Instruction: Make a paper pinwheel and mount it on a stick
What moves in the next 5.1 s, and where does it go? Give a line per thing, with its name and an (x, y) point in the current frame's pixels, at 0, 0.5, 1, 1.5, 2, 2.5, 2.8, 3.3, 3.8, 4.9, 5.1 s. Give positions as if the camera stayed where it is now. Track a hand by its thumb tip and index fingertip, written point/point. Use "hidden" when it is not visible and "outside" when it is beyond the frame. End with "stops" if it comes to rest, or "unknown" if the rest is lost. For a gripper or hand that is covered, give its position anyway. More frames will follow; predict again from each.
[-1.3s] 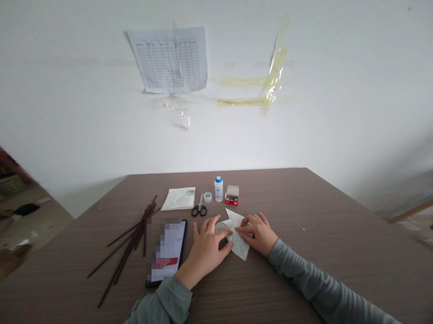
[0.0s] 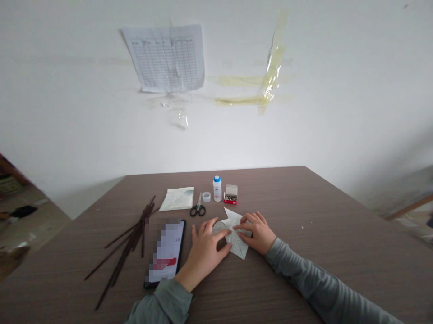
glue bottle with blue top: (217, 188) (217, 188) (217, 188) (217, 188) (217, 188) (216, 190) (222, 186) (243, 199) (241, 208) (235, 213) (235, 215)
left hand: (224, 244)/(230, 233) (223, 240)/(222, 226) (216, 236)/(217, 228) (209, 235)/(214, 229) (206, 234)/(212, 228) (206, 235)/(212, 227) (206, 235)/(212, 228) (207, 235)/(213, 229) (212, 236)/(219, 229) stops
right hand: (239, 234)/(230, 231) (240, 234)/(231, 222) (243, 219)/(234, 211) (231, 202)/(221, 197) (225, 199)/(209, 192) (227, 197)/(209, 190) (232, 193)/(214, 188) (246, 202)/(235, 190) (232, 213)/(239, 218) (228, 222)/(234, 223) (227, 223)/(235, 225)

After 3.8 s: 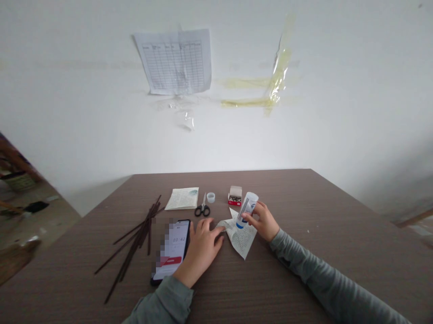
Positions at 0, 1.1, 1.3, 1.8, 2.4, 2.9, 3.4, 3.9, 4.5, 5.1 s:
glue bottle with blue top: (246, 210) (241, 214) (240, 216) (248, 208) (247, 205) (251, 203) (251, 203) (252, 203) (240, 186) (223, 186)
right hand: (237, 214)/(244, 219) (233, 222)/(240, 224) (232, 224)/(240, 226) (238, 216)/(238, 210) (247, 205)/(240, 199) (251, 207)/(258, 206) (248, 208)/(258, 201) (249, 206)/(252, 199) (234, 190)/(240, 185) (221, 189)/(222, 186)

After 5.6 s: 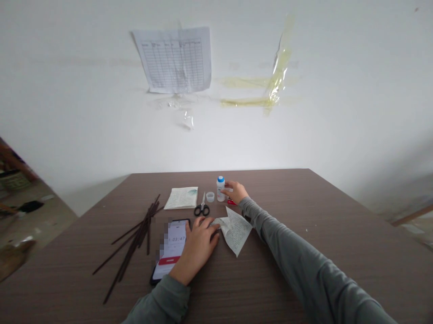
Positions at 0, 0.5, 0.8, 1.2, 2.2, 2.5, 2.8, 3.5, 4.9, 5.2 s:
left hand: (212, 233)/(221, 227) (213, 234)/(222, 228) (213, 233)/(222, 228) (221, 235)/(223, 226) (222, 241)/(226, 229) (221, 241)/(225, 229) (221, 242)/(224, 229) (222, 243)/(228, 231) stops

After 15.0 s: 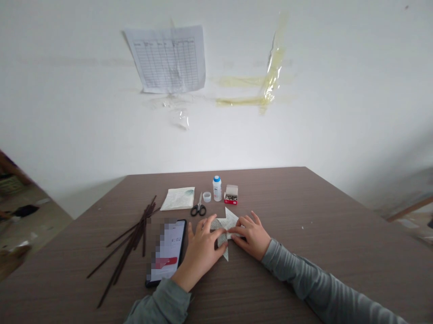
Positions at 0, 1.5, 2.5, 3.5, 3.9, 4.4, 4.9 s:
glue bottle with blue top: (217, 188) (217, 188) (217, 188) (216, 189) (220, 186) (243, 194) (241, 202)
left hand: (219, 243)/(225, 234) (212, 235)/(218, 222) (210, 236)/(217, 225) (207, 237)/(213, 223) (207, 237)/(213, 223) (209, 235)/(216, 223) (210, 235)/(217, 226)
right hand: (231, 235)/(225, 234) (241, 231)/(235, 233) (238, 212)/(231, 212) (225, 196)/(208, 190) (229, 191)/(213, 187) (248, 194)/(235, 190) unknown

